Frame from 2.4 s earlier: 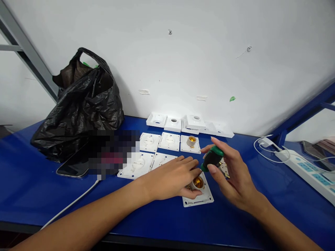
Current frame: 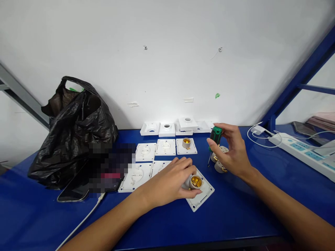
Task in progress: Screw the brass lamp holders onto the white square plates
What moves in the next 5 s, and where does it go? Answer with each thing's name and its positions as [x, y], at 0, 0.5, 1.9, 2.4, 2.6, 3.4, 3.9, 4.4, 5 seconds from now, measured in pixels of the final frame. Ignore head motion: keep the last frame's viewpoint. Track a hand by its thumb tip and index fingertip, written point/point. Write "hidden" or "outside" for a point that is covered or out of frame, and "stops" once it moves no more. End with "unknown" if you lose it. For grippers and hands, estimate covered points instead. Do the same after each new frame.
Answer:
green and black screwdriver: [215, 142] [212, 144] [211, 159] [213, 161] [212, 162] [211, 163] [207, 163] [208, 162] [206, 154]
left hand: [200, 194]/[194, 183] [204, 199]/[191, 183] [207, 200]/[197, 184] stops
right hand: [209, 141]/[214, 125] [206, 144]/[209, 129] [203, 163]/[217, 143] [204, 166]/[221, 148] [204, 167]/[219, 148] [204, 169]/[219, 151] [201, 170]/[209, 149] [200, 169]/[210, 149] [199, 156]/[205, 138]

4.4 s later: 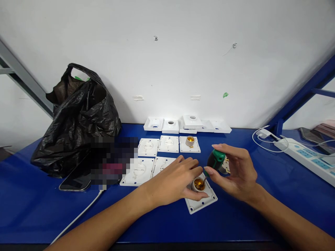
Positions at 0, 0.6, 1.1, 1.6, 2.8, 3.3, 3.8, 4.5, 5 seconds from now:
green and black screwdriver: [214, 162] [213, 153] [215, 155] [213, 157] [208, 156] stops
left hand: [209, 200]/[196, 184] [208, 200]/[197, 183] [208, 200]/[196, 184] [208, 200]/[198, 182] [208, 200]/[203, 179] [208, 200]/[196, 185] [208, 200]/[201, 183] [208, 199]/[201, 181] [208, 200]/[199, 185]
right hand: [205, 168]/[219, 148] [204, 154]/[212, 137] [206, 159]/[219, 139] [204, 163]/[216, 140] [204, 163]/[209, 140] [202, 160]/[211, 139] [204, 160]/[210, 142] [202, 161]/[206, 137] [202, 163]/[207, 137]

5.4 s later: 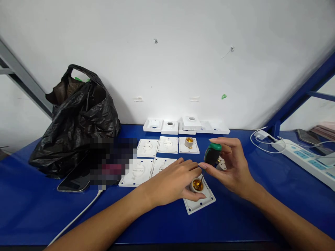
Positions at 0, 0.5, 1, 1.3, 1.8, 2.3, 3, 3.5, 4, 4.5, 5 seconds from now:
green and black screwdriver: [210, 158] [209, 157] [206, 156] [206, 157] [204, 157] [202, 158] stops
right hand: [201, 164]/[210, 142] [201, 165]/[209, 143] [201, 165]/[207, 141] [202, 165]/[206, 141] [202, 166]/[204, 140] [201, 168]/[201, 140] stops

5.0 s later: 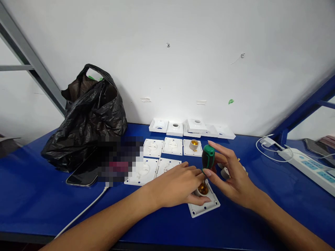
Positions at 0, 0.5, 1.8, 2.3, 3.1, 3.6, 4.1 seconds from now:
green and black screwdriver: [208, 160] [208, 160] [208, 160] [208, 160] [210, 162] [214, 161] [218, 164]
right hand: [206, 172]/[207, 143] [207, 172]/[207, 143] [206, 171]/[207, 143] [207, 172]/[207, 143] [208, 172]/[211, 146] [208, 170]/[214, 144] [210, 170]/[217, 150]

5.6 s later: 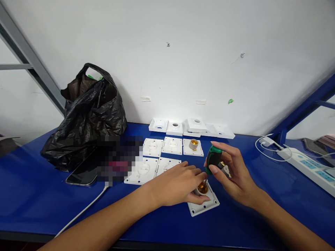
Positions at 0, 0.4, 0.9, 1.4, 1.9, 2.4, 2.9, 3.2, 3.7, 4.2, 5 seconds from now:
right hand: [210, 169]/[212, 144] [209, 170]/[211, 143] [208, 170]/[209, 143] [208, 169]/[208, 142] stops

